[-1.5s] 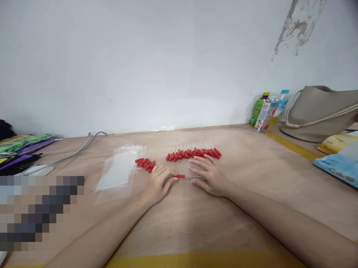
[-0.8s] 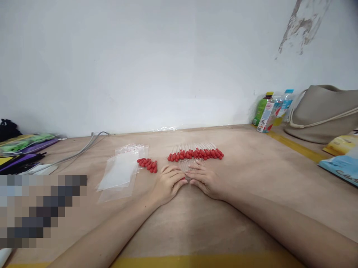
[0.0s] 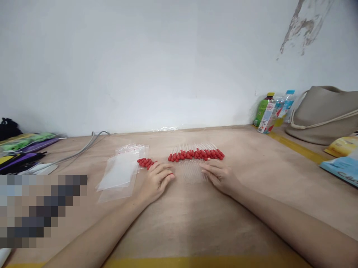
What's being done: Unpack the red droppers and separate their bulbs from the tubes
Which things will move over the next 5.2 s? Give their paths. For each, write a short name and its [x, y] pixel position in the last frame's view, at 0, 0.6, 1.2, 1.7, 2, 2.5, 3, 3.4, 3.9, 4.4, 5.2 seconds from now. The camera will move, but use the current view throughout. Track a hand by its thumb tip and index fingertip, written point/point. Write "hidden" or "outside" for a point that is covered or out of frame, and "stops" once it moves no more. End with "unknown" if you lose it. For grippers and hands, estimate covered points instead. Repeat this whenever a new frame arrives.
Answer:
red dropper bulb: [171, 175] [145, 154] hidden hidden hidden hidden hidden hidden hidden hidden hidden
red dropper bulb: [170, 157] [170, 157] [170, 157] [170, 156] [170, 156] [170, 155] [177, 175] [181, 176] [183, 178] [181, 178] [156, 154]
clear dropper tube: hidden hidden hidden hidden hidden [176, 147] [190, 173] [189, 176] [189, 178] [190, 179] [202, 163]
left hand: [174, 175]/[176, 175] [145, 156]/[142, 152] [152, 158]/[152, 160] [170, 155]/[167, 157] [171, 156]/[167, 157] [170, 156]/[169, 158] [179, 177]/[176, 176] [183, 178]/[185, 172] [184, 179]/[187, 175] [183, 180]/[185, 179] [153, 159]/[159, 151]
right hand: [205, 172]/[198, 167] [206, 165]/[203, 165] [198, 171]/[200, 166] [200, 176]/[202, 159] [199, 190]/[197, 157] [196, 181]/[200, 152] [194, 177]/[194, 169] [189, 176]/[187, 176] [190, 180]/[187, 179] [194, 179]/[189, 179] [202, 164]/[200, 165]

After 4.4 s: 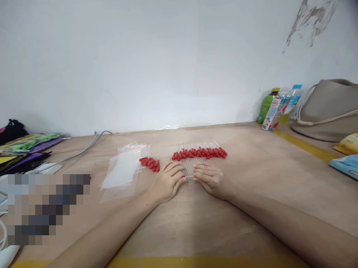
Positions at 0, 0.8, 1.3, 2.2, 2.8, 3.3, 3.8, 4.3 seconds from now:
red dropper bulb: [183, 177] [158, 153] [142, 153] hidden hidden hidden hidden hidden
clear dropper tube: [192, 178] [204, 162] hidden hidden hidden hidden hidden hidden
red dropper bulb: hidden hidden hidden [174, 157] [174, 157] [174, 151] [179, 175] [182, 178]
clear dropper tube: hidden hidden hidden hidden hidden [180, 142] [192, 175] [192, 178]
left hand: [185, 179]/[187, 178] [155, 158]/[160, 150] [143, 154]/[139, 153] [176, 173]/[174, 175] [175, 160]/[176, 158] [172, 156]/[173, 155] [171, 178]/[175, 176] [184, 181]/[187, 177]
right hand: [196, 179]/[191, 178] [204, 163]/[202, 164] [198, 170]/[197, 169] [206, 157]/[206, 164] [207, 157]/[205, 159] [207, 157]/[205, 157] [195, 177]/[191, 172] [191, 182]/[187, 175]

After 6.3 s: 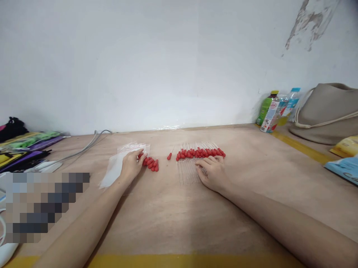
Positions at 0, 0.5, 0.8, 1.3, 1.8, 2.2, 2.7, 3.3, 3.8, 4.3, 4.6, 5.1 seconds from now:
red dropper bulb: [169, 156] [169, 156] [170, 156] [176, 163] [179, 167] [185, 172] [185, 175] [183, 178] [156, 154] [158, 164] hidden hidden
clear dropper tube: [174, 148] [174, 148] [175, 147] [183, 155] [192, 165] [191, 172] [191, 175] [192, 178] [206, 159] hidden hidden hidden
left hand: [145, 154]/[145, 150] [160, 155]/[160, 154] [173, 155]/[167, 156] [173, 165]/[171, 166] [178, 168]/[176, 168] [188, 175]/[190, 167] [187, 176]/[189, 173] [185, 180]/[187, 178] [156, 157]/[160, 152] [163, 164]/[160, 165] [165, 168]/[161, 167] [167, 171]/[169, 169]
right hand: [199, 167]/[196, 166] [193, 173]/[195, 165] [206, 161]/[207, 162] [203, 166]/[203, 165] [196, 168]/[194, 158] [194, 173]/[192, 173] [194, 177]/[188, 175] [199, 180]/[190, 178] [212, 163]/[207, 158] [213, 166]/[209, 164] [205, 168]/[206, 167] [208, 165]/[204, 166]

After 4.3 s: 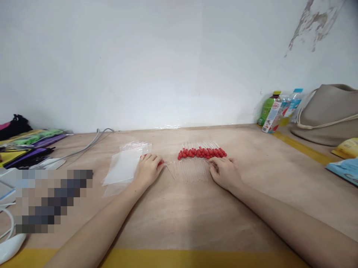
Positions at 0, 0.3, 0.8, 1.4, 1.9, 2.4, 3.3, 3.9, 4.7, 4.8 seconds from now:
red dropper bulb: [180, 156] [180, 156] [180, 156] [179, 153] [172, 150] [179, 164] [187, 175] [187, 179] [161, 158] [161, 158]
clear dropper tube: hidden hidden hidden hidden [179, 143] [191, 161] [193, 176] [193, 179] [205, 159] [207, 159]
left hand: [165, 163]/[161, 164] [166, 167]/[162, 166] [168, 169]/[170, 167] [184, 156]/[177, 155] [171, 153]/[170, 154] [174, 167]/[176, 166] [188, 177]/[190, 174] [188, 180]/[189, 178] [162, 160]/[166, 156] [159, 160]/[162, 154]
right hand: [214, 165]/[210, 164] [206, 167]/[207, 166] [209, 164]/[205, 165] [209, 163]/[206, 163] [210, 163]/[207, 161] [205, 167]/[207, 149] [194, 178]/[187, 172] [195, 181]/[191, 180] [210, 164]/[206, 160] [213, 164]/[209, 159]

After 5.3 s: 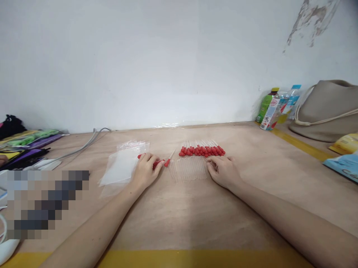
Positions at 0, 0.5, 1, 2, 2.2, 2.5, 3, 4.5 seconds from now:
red dropper bulb: [167, 163] [169, 161] [165, 154] [186, 174] [187, 175] [186, 176] [185, 178] hidden
clear dropper tube: [173, 154] [174, 153] [174, 145] [192, 173] [192, 175] [192, 176] [194, 177] hidden
left hand: [163, 161]/[161, 162] [170, 165]/[165, 165] [162, 159]/[161, 159] [189, 175]/[190, 173] [189, 176]/[189, 173] [188, 177]/[189, 176] [187, 179]/[189, 178] [160, 157]/[159, 158]
right hand: [212, 164]/[208, 163] [204, 166]/[205, 165] [206, 162]/[205, 157] [192, 178]/[188, 173] [193, 178]/[187, 173] [195, 178]/[189, 177] [198, 179]/[192, 178] [207, 167]/[204, 163]

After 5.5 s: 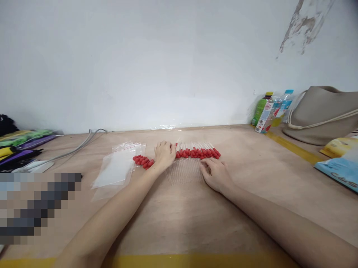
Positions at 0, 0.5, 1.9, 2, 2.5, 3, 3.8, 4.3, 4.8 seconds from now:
red dropper bulb: [176, 145] [175, 175] [179, 182] [179, 183] [177, 185] [131, 151] hidden hidden hidden
clear dropper tube: hidden [186, 171] [187, 182] [188, 183] [187, 185] [206, 160] hidden hidden hidden
left hand: [174, 145]/[173, 150] [169, 176]/[170, 176] [180, 184]/[181, 182] [180, 185]/[181, 182] [177, 185]/[178, 185] [132, 152]/[131, 148] [169, 174]/[167, 178] [168, 170]/[168, 170] [181, 156]/[179, 154]
right hand: [203, 165]/[200, 163] [190, 181]/[185, 167] [188, 185]/[183, 183] [189, 185]/[183, 183] [197, 185]/[187, 182] [213, 166]/[209, 160] [208, 168]/[203, 164] [207, 167]/[204, 161] [214, 165]/[210, 156]

